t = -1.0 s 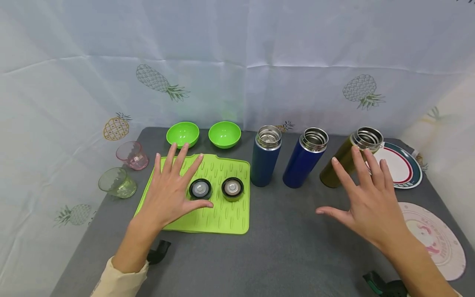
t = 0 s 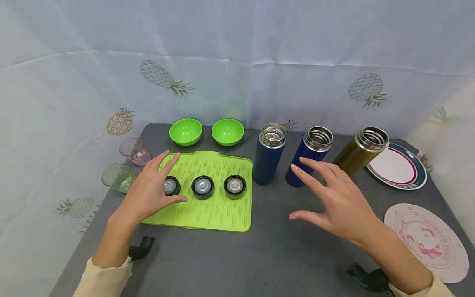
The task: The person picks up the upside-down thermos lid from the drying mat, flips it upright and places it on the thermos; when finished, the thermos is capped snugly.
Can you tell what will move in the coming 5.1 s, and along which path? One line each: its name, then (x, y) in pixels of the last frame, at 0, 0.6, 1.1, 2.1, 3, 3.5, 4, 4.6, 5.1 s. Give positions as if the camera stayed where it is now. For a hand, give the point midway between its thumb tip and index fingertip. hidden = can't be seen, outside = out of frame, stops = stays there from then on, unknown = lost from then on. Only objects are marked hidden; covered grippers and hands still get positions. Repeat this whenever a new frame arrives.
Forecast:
blue thermos lid with black top: (170, 186) (170, 186) (168, 185) (193, 174) (216, 175) (225, 175) (230, 172) (229, 169) (228, 168)
left hand: (180, 178) (172, 185) (172, 188) (201, 176) (222, 178) (229, 178) (235, 175) (235, 172) (232, 172)
right hand: (292, 194) (279, 194) (268, 192) (248, 189) (238, 183) (235, 176) (237, 173) (241, 171) (241, 171)

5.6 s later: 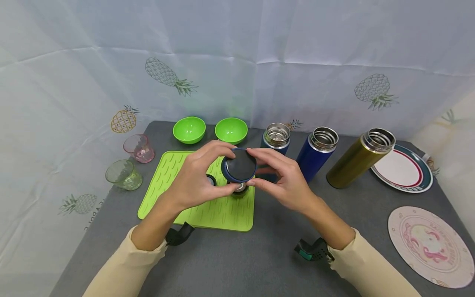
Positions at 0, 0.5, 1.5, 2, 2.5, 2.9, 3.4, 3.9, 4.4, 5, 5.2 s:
blue thermos lid with black top: (239, 167) (242, 164) (245, 138) (251, 130) (249, 130) (249, 134) (250, 140) (251, 139) (250, 141) stops
dark teal-blue thermos: (275, 148) (275, 148) (275, 148) (275, 148) (270, 156) (268, 160) (267, 162) (264, 162) stops
left hand: (236, 172) (239, 173) (244, 146) (251, 136) (250, 137) (249, 140) (249, 148) stops
right hand: (248, 168) (251, 167) (281, 146) (282, 141) (277, 140) (270, 150) (262, 151) (259, 150) (257, 153) stops

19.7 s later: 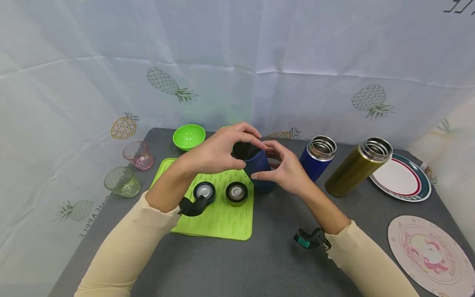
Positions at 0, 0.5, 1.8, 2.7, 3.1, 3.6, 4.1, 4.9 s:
blue thermos lid with black top: (248, 150) (249, 147) (250, 147) (251, 149) (251, 149) (255, 144) (267, 142) (276, 142)
dark teal-blue thermos: (259, 169) (260, 168) (260, 168) (260, 169) (261, 169) (262, 167) (267, 167) (271, 166)
left hand: (254, 157) (258, 149) (260, 148) (259, 154) (258, 157) (263, 148) (272, 147) (274, 146)
right hand: (255, 160) (255, 159) (255, 159) (257, 159) (257, 160) (261, 156) (269, 154) (276, 156)

